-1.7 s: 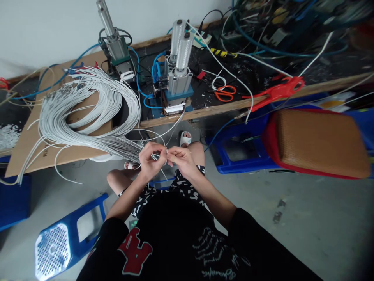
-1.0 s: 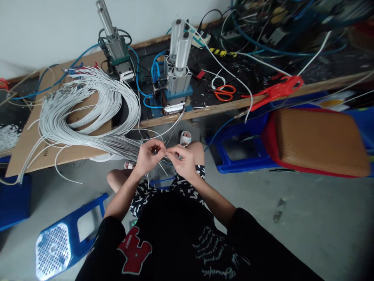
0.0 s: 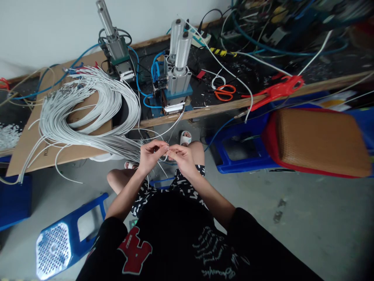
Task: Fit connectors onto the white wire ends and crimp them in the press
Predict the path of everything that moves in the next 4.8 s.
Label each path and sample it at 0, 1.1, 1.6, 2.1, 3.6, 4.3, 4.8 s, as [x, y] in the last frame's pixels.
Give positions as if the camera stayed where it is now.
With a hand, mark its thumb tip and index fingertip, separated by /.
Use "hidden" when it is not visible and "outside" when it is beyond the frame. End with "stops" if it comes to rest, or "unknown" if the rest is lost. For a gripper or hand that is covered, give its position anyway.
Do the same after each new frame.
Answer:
single white wire: [167, 151] [174, 147] [174, 146] [175, 146] [178, 129] [183, 142] [179, 143]
left hand: [168, 146]/[168, 146] [174, 152]/[175, 155] [174, 151]/[174, 156] [174, 151]/[176, 157] [180, 133]/[180, 139] [181, 148]/[182, 150] [178, 150]/[178, 154]
right hand: [165, 151]/[166, 153] [180, 138]/[179, 134] [179, 138]/[178, 135] [180, 137]/[181, 137] [198, 148]/[197, 144] [189, 132]/[184, 133] [205, 118]/[199, 118]

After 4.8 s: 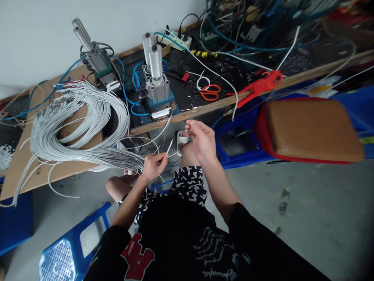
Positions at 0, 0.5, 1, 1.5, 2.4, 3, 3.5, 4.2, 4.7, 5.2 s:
single white wire: [169, 149] [158, 132] [159, 127] [158, 125] stops
left hand: [168, 156]/[170, 160] [162, 136]/[164, 141] [163, 129]/[164, 134] [162, 127]/[164, 130] [163, 124]/[165, 127] [165, 125]/[166, 126] [166, 123]/[168, 126] stops
right hand: [190, 123]/[184, 124] [184, 153]/[191, 143] stops

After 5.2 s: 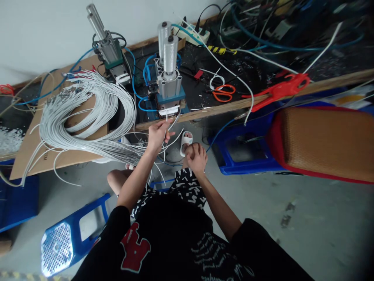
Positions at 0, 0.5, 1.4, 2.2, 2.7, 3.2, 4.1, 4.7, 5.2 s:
single white wire: [167, 119] [166, 119] [166, 119] [166, 119] [165, 119] [166, 122] [170, 153] [168, 156] [167, 157]
left hand: [170, 121]/[174, 121] [170, 118]/[173, 119] [170, 120]/[172, 121] [170, 120]/[173, 121] [170, 120]/[173, 120] [170, 123]/[173, 125] [170, 162]/[174, 156] [168, 164]/[172, 157] [166, 164]/[170, 157]
right hand: [189, 154]/[195, 144] [188, 154]/[194, 144] [189, 154]/[195, 144] [189, 155]/[194, 144] [189, 154]/[194, 145] [190, 154]/[196, 144] [172, 147]/[172, 139] [170, 147]/[170, 147] [169, 148]/[169, 148]

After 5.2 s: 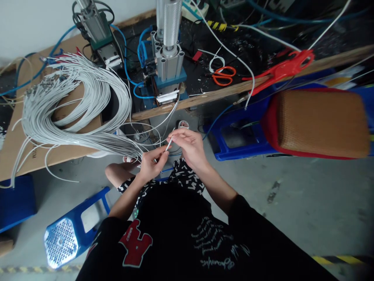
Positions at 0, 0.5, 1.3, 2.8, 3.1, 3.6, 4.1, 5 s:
single white wire: [168, 146] [168, 146] [165, 144] [162, 149] [127, 121] [156, 132] [157, 140] [122, 117]
left hand: [167, 153]/[171, 146] [168, 154]/[171, 147] [165, 152]/[168, 146] [162, 154]/[166, 147] [129, 118]/[130, 114] [156, 135]/[157, 128] [155, 142]/[159, 137] [126, 123]/[127, 118]
right hand: [171, 136]/[170, 137] [169, 134]/[170, 136] [167, 134]/[169, 136] [186, 143]/[186, 137] stops

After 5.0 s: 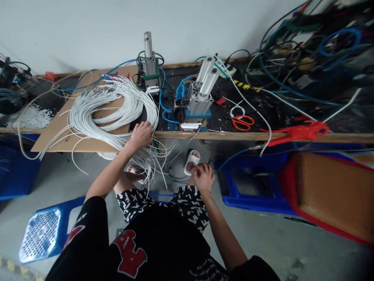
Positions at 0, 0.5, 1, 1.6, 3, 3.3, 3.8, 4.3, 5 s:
pair of white wires: hidden [143, 113] [183, 148] [192, 153] [186, 167] [189, 166] [188, 169] [188, 170] [186, 171]
left hand: [150, 134]/[152, 131] [146, 122]/[146, 120] [175, 154]/[169, 159] [189, 172]/[192, 148] [189, 166]/[191, 166] [186, 168]/[187, 169] [188, 171]/[187, 173] stops
right hand: [196, 170]/[195, 167] [197, 170]/[196, 167] [198, 149]/[191, 139] [192, 150]/[183, 158] [192, 157]/[183, 150] [200, 159]/[197, 156] [198, 161]/[192, 159] [197, 162]/[196, 162] [192, 162]/[192, 164]

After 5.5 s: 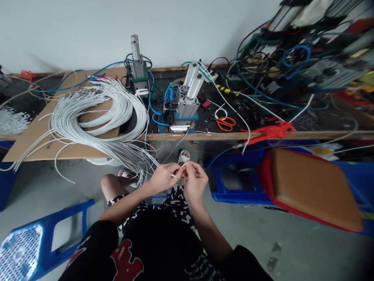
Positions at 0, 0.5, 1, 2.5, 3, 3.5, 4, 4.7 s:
left hand: [181, 170]/[180, 176] [181, 170]/[178, 177] [181, 170]/[177, 176] [181, 169]/[177, 176] [180, 169]/[176, 176] [182, 169]/[177, 176] [181, 170]/[173, 177] [180, 169]/[172, 177]

